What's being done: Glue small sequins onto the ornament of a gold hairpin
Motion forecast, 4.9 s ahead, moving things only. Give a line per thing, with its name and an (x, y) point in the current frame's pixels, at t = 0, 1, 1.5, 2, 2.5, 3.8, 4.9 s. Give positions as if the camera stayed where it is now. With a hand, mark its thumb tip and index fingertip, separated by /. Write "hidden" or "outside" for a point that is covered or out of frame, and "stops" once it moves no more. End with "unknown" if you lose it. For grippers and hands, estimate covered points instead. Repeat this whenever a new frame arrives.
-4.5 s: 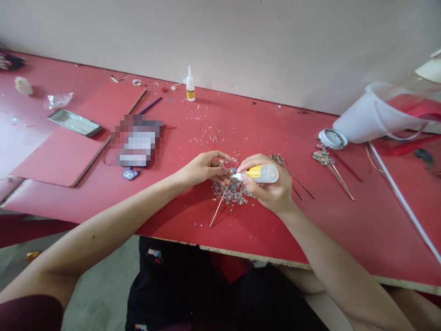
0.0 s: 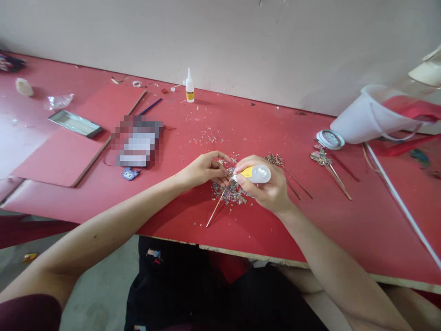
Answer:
white glue bottle with yellow label: (254, 174) (254, 173) (253, 171) (255, 167) (258, 159) (256, 164) (264, 161)
right hand: (237, 177)/(237, 174) (237, 177)/(237, 174) (237, 176)/(237, 173) (238, 171)/(239, 168) (250, 153)/(247, 159) (241, 169)/(242, 165) (253, 161)/(251, 161)

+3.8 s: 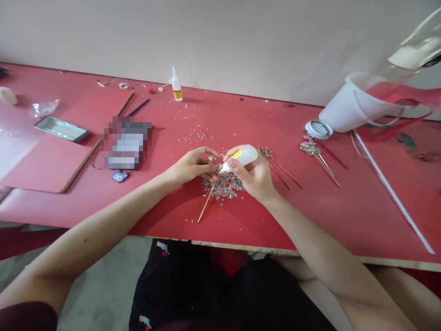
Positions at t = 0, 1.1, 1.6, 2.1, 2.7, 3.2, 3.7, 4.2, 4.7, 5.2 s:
white glue bottle with yellow label: (240, 157) (247, 154) (241, 160) (238, 165) (236, 168) (239, 168) (251, 151) (242, 161) (241, 161) (240, 164)
right hand: (226, 163)/(228, 160) (236, 154)/(236, 155) (225, 165)/(227, 161) (221, 171)/(222, 167) (221, 175)/(222, 169) (225, 174)/(225, 170) (242, 148)/(238, 152) (223, 169)/(228, 161) (222, 172)/(231, 159) (222, 171)/(228, 163)

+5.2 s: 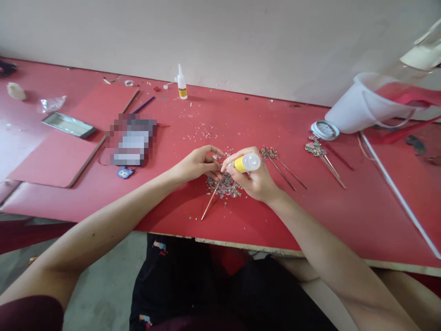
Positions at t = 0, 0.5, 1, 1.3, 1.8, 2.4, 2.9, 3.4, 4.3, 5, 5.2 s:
white glue bottle with yellow label: (246, 163) (246, 164) (247, 161) (246, 162) (246, 163) (246, 163) (251, 163) (273, 146) (253, 149) (256, 144) (256, 144)
left hand: (222, 167)/(224, 157) (222, 167)/(224, 157) (221, 167)/(224, 157) (222, 167)/(224, 157) (222, 166)/(224, 157) (222, 166)/(224, 157) (222, 165)/(224, 157) (222, 166)/(223, 157) (222, 166)/(228, 160) (223, 166)/(232, 155) (222, 166)/(232, 154)
right hand: (228, 170)/(234, 161) (227, 170)/(235, 161) (227, 170)/(234, 162) (227, 170)/(234, 162) (227, 171)/(234, 161) (228, 170)/(235, 161) (229, 169)/(237, 160) (257, 146)/(263, 141) (238, 155)/(235, 151) (236, 157)/(233, 156) (237, 157)/(233, 155)

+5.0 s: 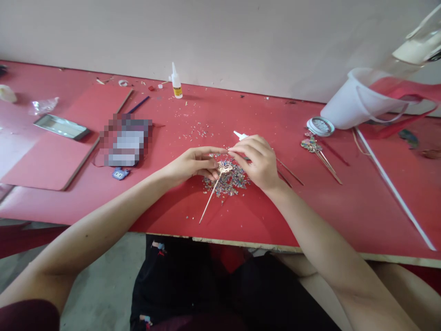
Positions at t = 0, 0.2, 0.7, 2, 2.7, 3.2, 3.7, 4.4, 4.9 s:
left hand: (218, 164)/(227, 154) (217, 165)/(228, 152) (216, 160)/(220, 153) (215, 159)/(218, 153) (214, 158)/(218, 153) (218, 163)/(222, 159) stops
right hand: (231, 156)/(228, 154) (232, 156)/(229, 154) (225, 164)/(224, 166) (226, 166)/(221, 165) (226, 157)/(223, 157) (224, 156)/(227, 163) (224, 158)/(231, 167) stops

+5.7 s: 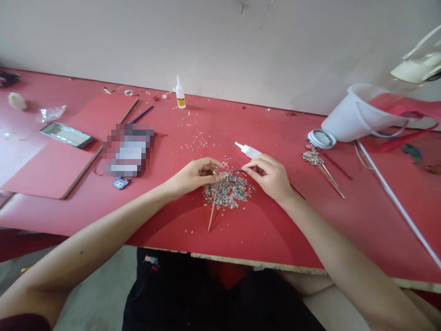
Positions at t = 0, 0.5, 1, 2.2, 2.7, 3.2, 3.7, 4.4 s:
left hand: (221, 179)/(225, 170) (221, 184)/(226, 175) (220, 181)/(224, 176) (229, 167)/(215, 178) (231, 169)/(213, 179) (224, 170)/(209, 180) (214, 158)/(204, 166) (217, 155)/(208, 163)
right hand: (245, 168)/(245, 170) (242, 172)/(239, 171) (243, 171)/(240, 171) (241, 178)/(236, 174) (243, 175)/(236, 172) (245, 176)/(240, 173) (247, 168)/(242, 167) (244, 169)/(239, 168)

